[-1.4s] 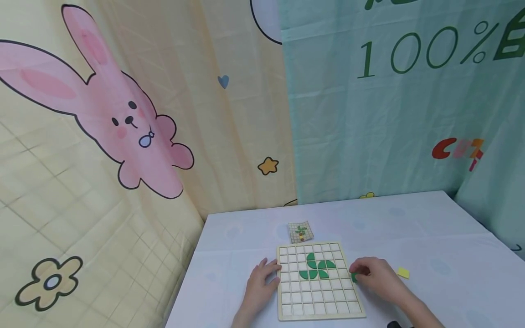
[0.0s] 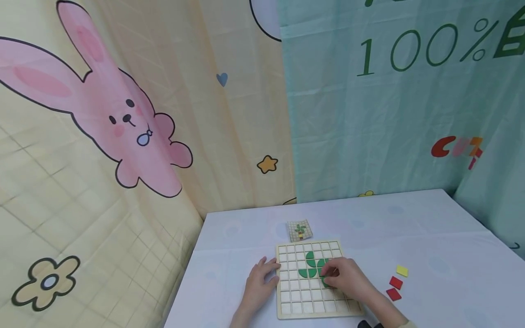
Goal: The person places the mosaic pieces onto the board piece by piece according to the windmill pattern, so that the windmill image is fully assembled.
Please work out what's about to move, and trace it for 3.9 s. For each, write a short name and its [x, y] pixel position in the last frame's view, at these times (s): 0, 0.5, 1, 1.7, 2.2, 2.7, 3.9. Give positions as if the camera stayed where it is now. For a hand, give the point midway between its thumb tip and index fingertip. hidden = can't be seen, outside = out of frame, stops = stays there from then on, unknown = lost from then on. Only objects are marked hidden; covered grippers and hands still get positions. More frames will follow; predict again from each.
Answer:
right hand: [322, 281] [321, 282] [321, 283] [323, 278] [341, 275] [364, 276] [396, 286]

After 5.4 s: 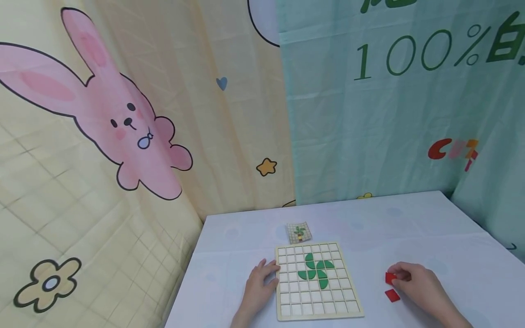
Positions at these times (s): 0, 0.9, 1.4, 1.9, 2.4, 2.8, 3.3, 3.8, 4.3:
red square tile: [391, 278] [364, 275] [348, 274] [344, 272] [329, 278] [320, 280] [314, 282] stops
right hand: [390, 281] [364, 277] [348, 275] [344, 275] [327, 279] [316, 281] [311, 283] stops

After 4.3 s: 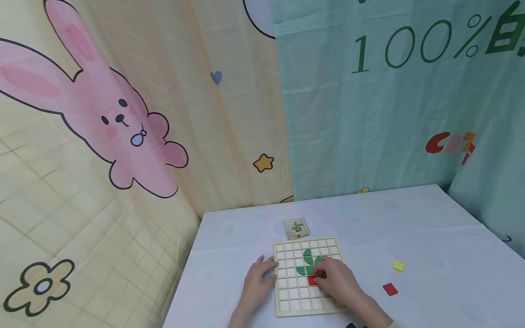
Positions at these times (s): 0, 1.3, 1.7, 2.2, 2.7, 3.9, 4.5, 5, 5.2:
yellow square tile: [399, 266] [399, 266] [399, 266] [399, 266] [399, 266] [399, 265] [398, 266] [392, 265] [387, 264]
right hand: [311, 283] [344, 267] [361, 263] [390, 260] [399, 264] [399, 271] [399, 269] [392, 266] [386, 265]

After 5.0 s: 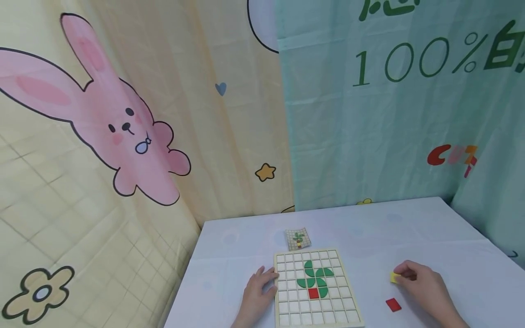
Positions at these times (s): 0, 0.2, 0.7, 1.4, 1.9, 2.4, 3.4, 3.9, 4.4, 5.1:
yellow square tile: [395, 278] [390, 277] [374, 279] [347, 286] [328, 293] [316, 300] [315, 306] stops
right hand: [395, 278] [390, 278] [373, 281] [346, 288] [326, 293] [314, 302] [316, 304] [324, 296] [347, 289] [374, 289]

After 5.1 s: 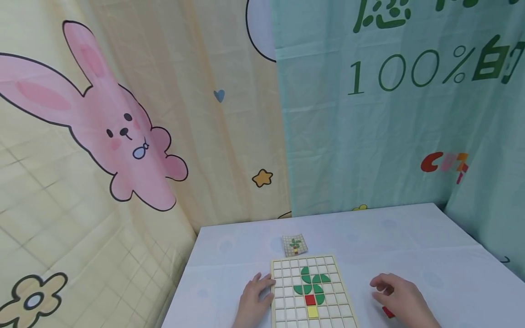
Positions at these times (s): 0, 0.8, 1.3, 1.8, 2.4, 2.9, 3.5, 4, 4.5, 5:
red square tile: [388, 312] [388, 312] [389, 311] [389, 308] [383, 304] [378, 303] [344, 300] [322, 311] [315, 320] [314, 324]
right hand: [371, 294] [384, 313] [386, 314] [386, 313] [381, 308] [375, 306] [342, 304] [320, 314] [314, 323] [314, 326]

